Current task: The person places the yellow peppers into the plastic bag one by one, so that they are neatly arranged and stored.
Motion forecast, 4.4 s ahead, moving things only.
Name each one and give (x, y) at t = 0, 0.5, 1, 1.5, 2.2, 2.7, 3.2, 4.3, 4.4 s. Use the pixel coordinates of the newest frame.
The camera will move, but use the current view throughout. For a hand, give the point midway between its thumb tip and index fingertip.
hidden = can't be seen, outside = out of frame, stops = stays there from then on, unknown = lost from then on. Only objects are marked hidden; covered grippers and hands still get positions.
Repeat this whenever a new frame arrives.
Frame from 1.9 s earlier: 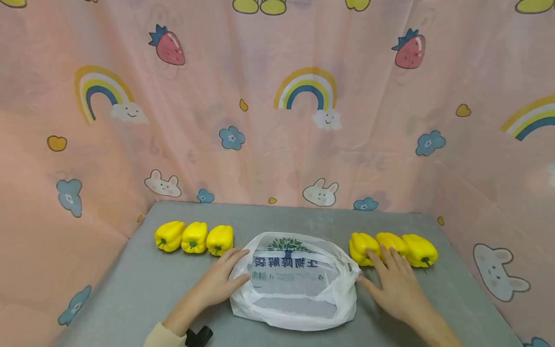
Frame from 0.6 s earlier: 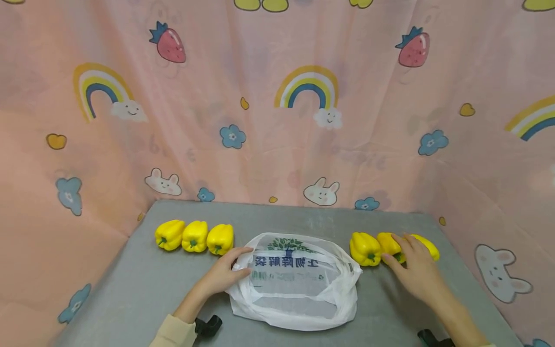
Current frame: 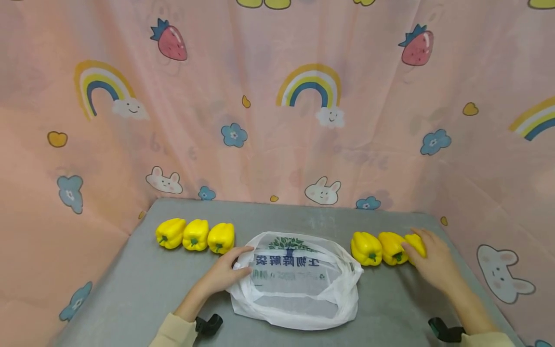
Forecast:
yellow bell pepper: (419, 248) (419, 248) (421, 251) (423, 253) (431, 249) (423, 242) (404, 238) (356, 238) (353, 238)
right hand: (413, 235) (423, 231) (426, 236) (426, 241) (436, 237) (425, 231) (405, 228) (358, 228) (355, 228)

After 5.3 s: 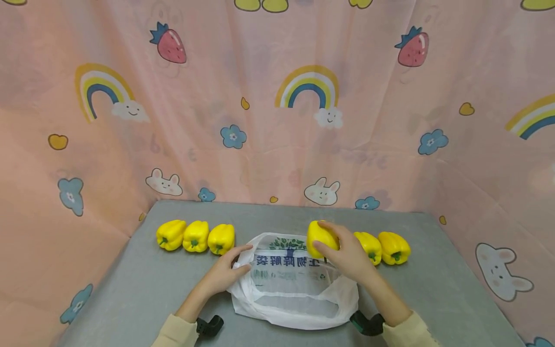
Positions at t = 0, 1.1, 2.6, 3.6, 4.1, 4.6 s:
yellow bell pepper: (323, 239) (288, 245) (266, 252) stops
right hand: (323, 232) (288, 237) (268, 247) (281, 242) (295, 238) (316, 230)

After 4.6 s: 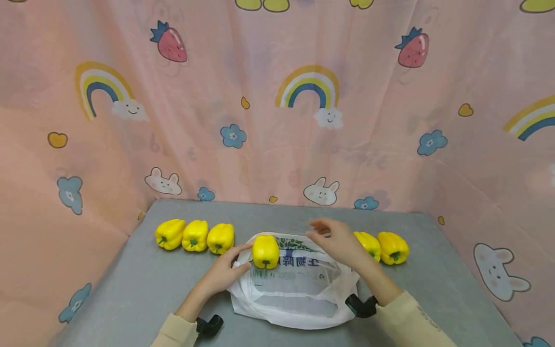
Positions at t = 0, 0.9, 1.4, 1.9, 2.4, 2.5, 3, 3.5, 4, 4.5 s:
right hand: (315, 229) (357, 222) (382, 224) (395, 227) (397, 234) (396, 236) (396, 238) (396, 238) (398, 238) (401, 232)

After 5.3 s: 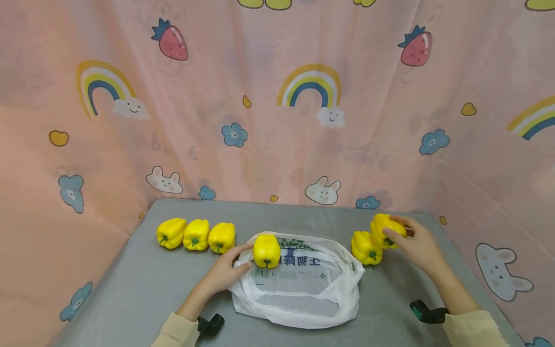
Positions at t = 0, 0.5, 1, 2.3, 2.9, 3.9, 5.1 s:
yellow bell pepper: (388, 231) (370, 229) (349, 226) (309, 232) (297, 244) (292, 252) (293, 253)
right hand: (394, 221) (376, 219) (356, 218) (313, 224) (300, 235) (296, 244) (320, 237)

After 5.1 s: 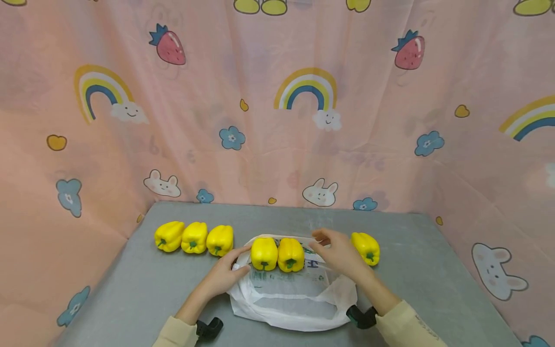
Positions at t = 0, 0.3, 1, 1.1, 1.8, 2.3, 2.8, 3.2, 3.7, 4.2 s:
yellow bell pepper: (366, 249) (366, 249) (366, 249) (366, 249) (366, 249) (362, 248) (362, 248) (362, 249) (363, 244) (360, 235)
right hand: (317, 239) (331, 234) (359, 226) (362, 226) (371, 232) (370, 237) (367, 239) (368, 240) (369, 234) (368, 227)

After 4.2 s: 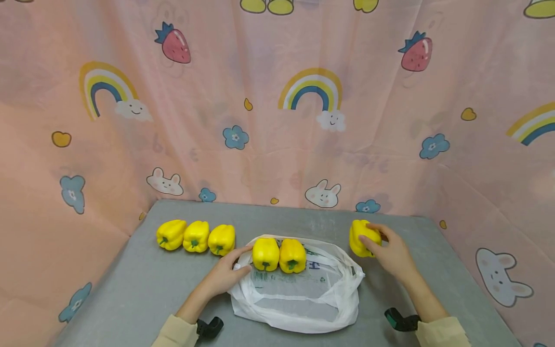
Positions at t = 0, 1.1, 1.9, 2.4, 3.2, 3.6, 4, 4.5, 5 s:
yellow bell pepper: (364, 238) (345, 238) (326, 249) (321, 257) stops
right hand: (371, 229) (352, 230) (331, 242) (325, 248) (324, 250) (333, 246) (344, 245) (345, 254) (344, 260)

